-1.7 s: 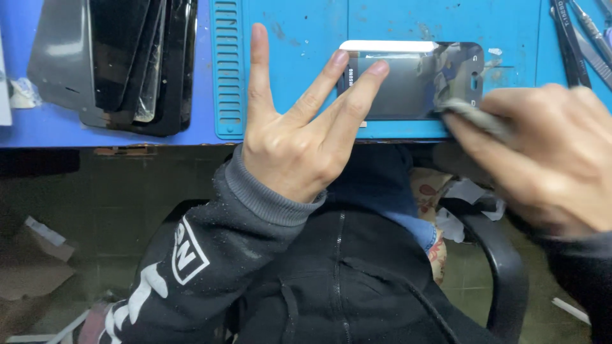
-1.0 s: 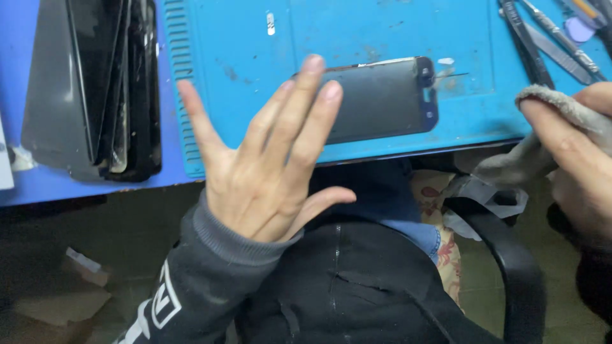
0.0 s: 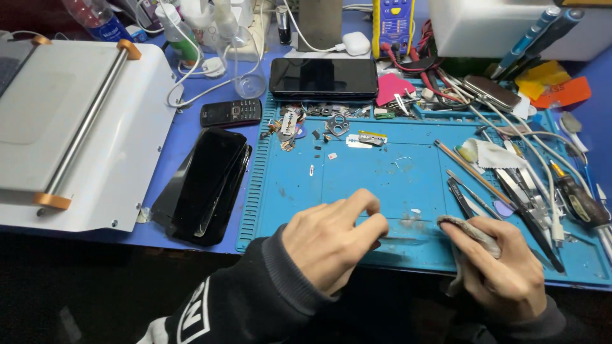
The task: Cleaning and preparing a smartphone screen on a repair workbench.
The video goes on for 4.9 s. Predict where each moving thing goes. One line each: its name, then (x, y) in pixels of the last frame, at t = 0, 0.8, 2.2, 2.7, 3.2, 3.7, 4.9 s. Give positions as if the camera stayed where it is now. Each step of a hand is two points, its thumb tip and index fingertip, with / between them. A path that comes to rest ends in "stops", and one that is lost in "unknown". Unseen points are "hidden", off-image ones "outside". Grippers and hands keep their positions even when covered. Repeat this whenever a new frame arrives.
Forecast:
black Samsung phone screen: (382, 244) (339, 219) (344, 230) (340, 235) stops
grey cleaning cloth: (475, 237) (480, 232) (449, 284) (422, 259) (401, 253) (406, 247) (407, 237)
left hand: (361, 242)/(371, 228) (344, 289)/(299, 197) (344, 263)/(349, 243) (354, 261)/(361, 244) stops
right hand: (466, 248)/(447, 225) (463, 236)/(451, 222) (453, 299)/(424, 266) (431, 283)/(397, 252) (404, 259)/(378, 227) (414, 273)/(387, 241) (424, 270)/(388, 237)

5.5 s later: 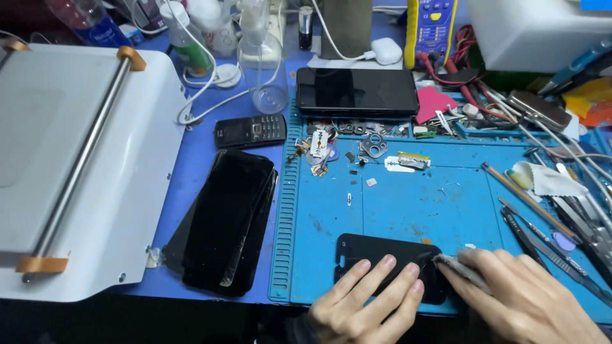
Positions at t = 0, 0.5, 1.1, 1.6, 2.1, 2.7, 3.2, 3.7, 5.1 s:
black Samsung phone screen: (390, 269) (393, 262) (396, 261) (392, 261) (388, 260) (383, 261) (378, 263) stops
grey cleaning cloth: (463, 271) (455, 271) (461, 257) (460, 260) (463, 260) (424, 256) (434, 257) (462, 260) (368, 240)
left hand: (405, 303)/(410, 284) (408, 296)/(417, 277) (409, 298)/(418, 279) (407, 295)/(418, 275) (402, 287)/(414, 272) (396, 289)/(408, 273) (395, 290)/(403, 274) (395, 321)/(402, 300) (386, 329)/(403, 307)
right hand: (471, 295)/(444, 254) (468, 294)/(446, 256) (474, 290)/(450, 242) (470, 292)/(443, 250) (476, 291)/(446, 251) (447, 282)/(420, 251) (450, 291)/(418, 253) (490, 301)/(443, 253) (388, 280)/(361, 255)

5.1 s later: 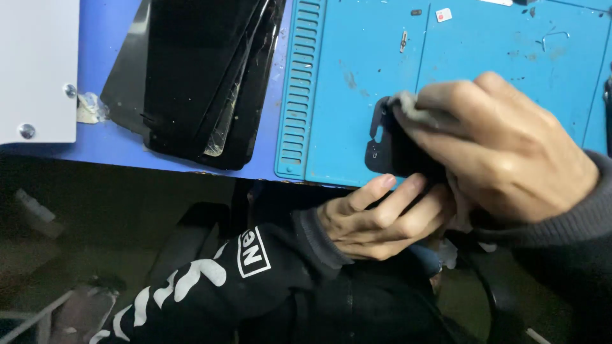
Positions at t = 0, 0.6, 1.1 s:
grey cleaning cloth: (427, 116) (414, 134) (444, 123)
left hand: (408, 222)/(437, 203) (415, 219)/(439, 198) (411, 233)/(439, 215)
right hand: (440, 174)/(410, 136) (434, 169)/(408, 137) (446, 163)/(422, 128)

